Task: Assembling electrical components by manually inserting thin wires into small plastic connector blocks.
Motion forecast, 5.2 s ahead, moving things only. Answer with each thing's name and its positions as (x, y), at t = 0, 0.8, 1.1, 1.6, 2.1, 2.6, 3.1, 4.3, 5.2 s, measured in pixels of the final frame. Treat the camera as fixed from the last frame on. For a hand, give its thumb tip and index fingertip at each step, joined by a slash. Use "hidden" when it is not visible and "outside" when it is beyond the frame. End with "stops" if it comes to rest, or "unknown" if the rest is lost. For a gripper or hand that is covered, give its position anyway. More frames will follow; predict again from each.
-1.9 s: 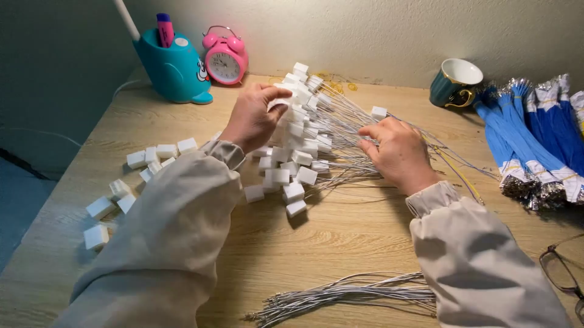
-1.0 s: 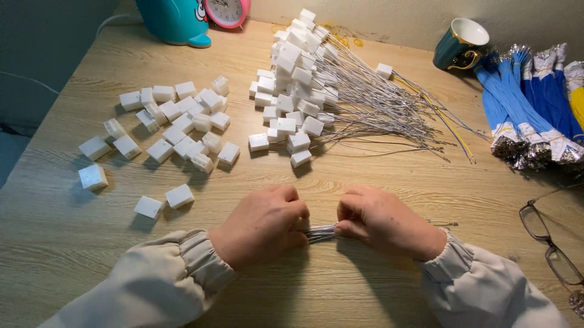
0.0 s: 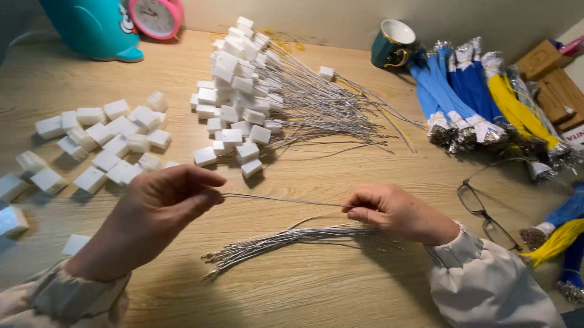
white plastic connector block: (172, 166) (172, 166) (172, 166) (172, 166) (172, 166) (171, 171) (179, 144) (271, 156) (273, 159)
thin grey wire with metal tips: (306, 202) (272, 186) (274, 180) (273, 181) (272, 196) (288, 159) (288, 148) (288, 137) (300, 149)
left hand: (216, 201)/(223, 185) (268, 193)/(265, 173) (265, 199)/(263, 175) (256, 202)/(250, 174) (263, 195)/(262, 187) (169, 174)/(178, 146) (181, 161)/(182, 123) (267, 158)/(281, 137) (262, 160)/(274, 145)
right hand: (349, 215)/(346, 215) (274, 182)/(271, 189) (279, 178)/(277, 182) (279, 182)/(283, 192) (277, 201)/(276, 200) (296, 161)/(294, 160) (298, 150)/(297, 149) (294, 142)/(294, 146) (308, 149)/(312, 157)

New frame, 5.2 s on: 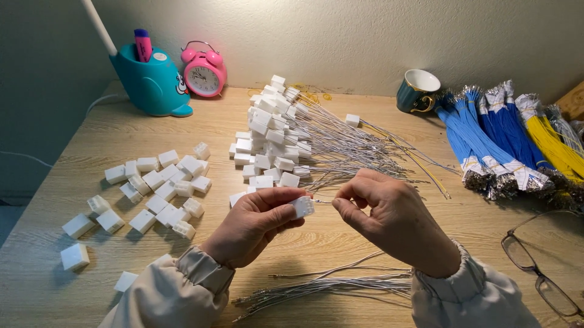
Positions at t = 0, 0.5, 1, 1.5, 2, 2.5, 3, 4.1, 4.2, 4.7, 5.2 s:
white plastic connector block: (303, 207) (307, 213) (309, 216) (307, 214) (306, 219) (303, 212) (305, 214) (268, 112) (268, 93) hidden hidden
thin grey wire with metal tips: (329, 202) (326, 207) (320, 209) (318, 209) (319, 210) (316, 204) (316, 207) (340, 133) (341, 118) hidden hidden
thin grey wire with metal tips: (333, 270) (333, 270) (333, 270) (333, 270) (333, 270) (333, 270) (333, 270) (333, 270) (333, 270) (333, 270) (366, 263)
left hand: (293, 210)/(305, 195) (296, 214)/(309, 201) (297, 214)/(308, 202) (298, 213)/(307, 201) (300, 217)/(310, 206) (294, 211)/(304, 199) (296, 212)/(304, 201) (267, 113)/(273, 101) (265, 95)/(276, 81) (260, 87)/(265, 76) (259, 256)/(267, 245)
right hand: (337, 203)/(340, 209) (333, 206)/(334, 208) (323, 207)/(325, 210) (321, 211)/(321, 215) (322, 210)/(325, 215) (319, 205)/(319, 206) (318, 208)/(319, 210) (390, 153)/(387, 147) (392, 134)/(390, 132) (369, 144)/(366, 137) (295, 277)/(301, 274)

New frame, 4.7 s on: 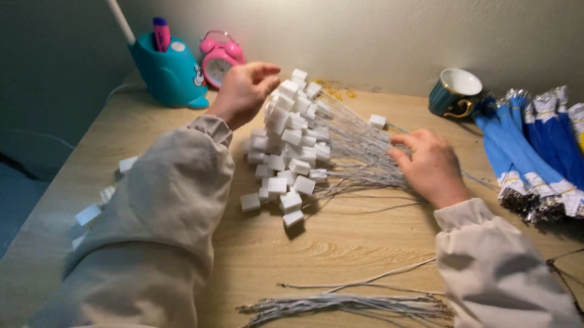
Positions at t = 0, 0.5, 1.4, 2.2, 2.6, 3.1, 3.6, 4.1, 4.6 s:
white plastic connector block: (214, 149) (214, 149) hidden (302, 186) (299, 186) (301, 196) (301, 192) (297, 192) (296, 184)
thin grey wire with metal tips: (363, 282) (387, 278) (351, 213) (340, 182) (338, 186) (340, 192) (332, 198) (340, 182) (337, 186)
left hand: (279, 82)/(284, 70) (264, 267)/(274, 256) (221, 150)/(218, 155) (287, 187)/(305, 173) (284, 185)/(296, 164) (297, 214)/(305, 182) (286, 187)/(304, 178) (293, 195)/(306, 164) (281, 177)/(286, 171)
right hand: (394, 150)/(391, 142) (303, 291)/(309, 289) (359, 231)/(356, 220) (344, 190)/(344, 187) (343, 195)/(343, 192) (343, 201)/(346, 200) (336, 207)/(335, 209) (345, 192)/(347, 197) (340, 196)/(345, 204)

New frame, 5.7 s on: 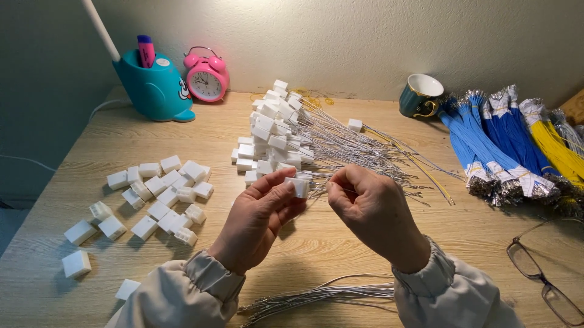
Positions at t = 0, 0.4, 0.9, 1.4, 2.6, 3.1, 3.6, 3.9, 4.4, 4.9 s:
white plastic connector block: (297, 188) (299, 190) (304, 194) (302, 191) (303, 193) (268, 116) hidden hidden hidden hidden
thin grey wire with metal tips: (324, 186) (321, 187) (318, 190) (313, 189) (315, 188) (335, 132) hidden hidden hidden hidden
thin grey wire with metal tips: hidden hidden hidden hidden hidden hidden hidden hidden (309, 287) (326, 253)
left hand: (289, 183)/(294, 168) (291, 185)/(296, 171) (295, 191)/(300, 176) (292, 188)/(297, 173) (294, 192)/(300, 174) (271, 111)/(266, 97) (272, 100)/(270, 89) (274, 168)/(280, 153) (298, 297)/(292, 286) (287, 262)/(295, 251)
right hand: (333, 186)/(332, 194) (329, 190)/(325, 195) (322, 189)/(319, 194) (317, 190)/(316, 195) (319, 189)/(318, 189) (387, 139)/(383, 139) (364, 154)/(365, 149) (322, 281)/(327, 275) (323, 277)/(332, 278) (358, 256)/(351, 246)

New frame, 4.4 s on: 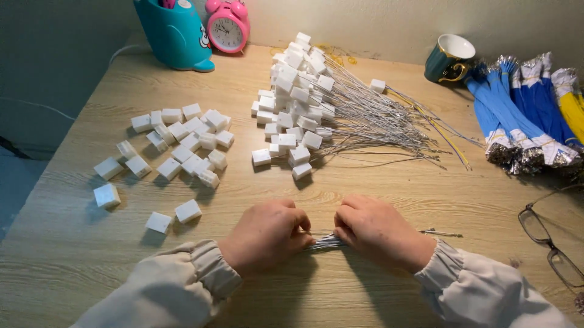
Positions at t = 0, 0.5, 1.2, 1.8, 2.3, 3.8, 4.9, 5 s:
white plastic connector block: (159, 222) (159, 222) (159, 222) (159, 222) (157, 227) (310, 127) (320, 147) (320, 148)
thin grey wire with metal tips: (321, 234) (343, 199) (352, 165) hidden hidden (365, 120) (351, 135) (351, 136)
left hand: (312, 241)/(305, 232) (305, 204)/(313, 194) (302, 193)/(306, 178) (280, 199)/(283, 186) (171, 248)/(165, 204) (305, 133)/(316, 118) (315, 151)/(323, 128) (315, 151)/(322, 135)
right hand: (335, 226)/(344, 228) (374, 205)/(367, 196) (401, 175)/(398, 153) (320, 206)/(319, 200) (293, 239)/(300, 236) (377, 127)/(375, 127) (359, 137)/(361, 141) (361, 136)/(360, 140)

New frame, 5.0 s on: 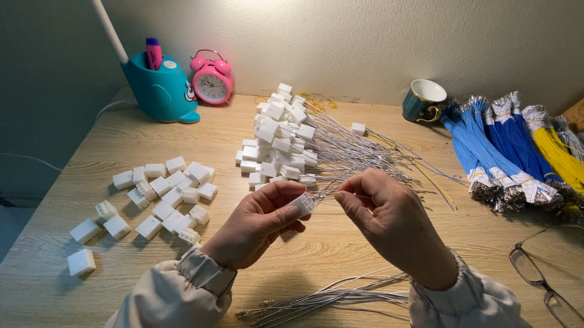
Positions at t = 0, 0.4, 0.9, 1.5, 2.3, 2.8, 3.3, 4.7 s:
thin grey wire with metal tips: (330, 195) (328, 198) (328, 195) (329, 194) (325, 200) (322, 201) (320, 202) hidden
left hand: (297, 209)/(304, 191) (298, 210)/(306, 193) (295, 206)/(306, 190) (293, 205)/(303, 191) (297, 209)/(308, 196) (301, 211)/(311, 198) (301, 211)/(311, 199) (267, 123)/(274, 108)
right hand: (340, 196)/(340, 198) (337, 199)/(341, 204) (338, 196)/(340, 201) (339, 197)/(347, 206) (333, 200)/(341, 210) (328, 201)/(334, 209) (323, 203)/(331, 212) (351, 208)/(348, 203)

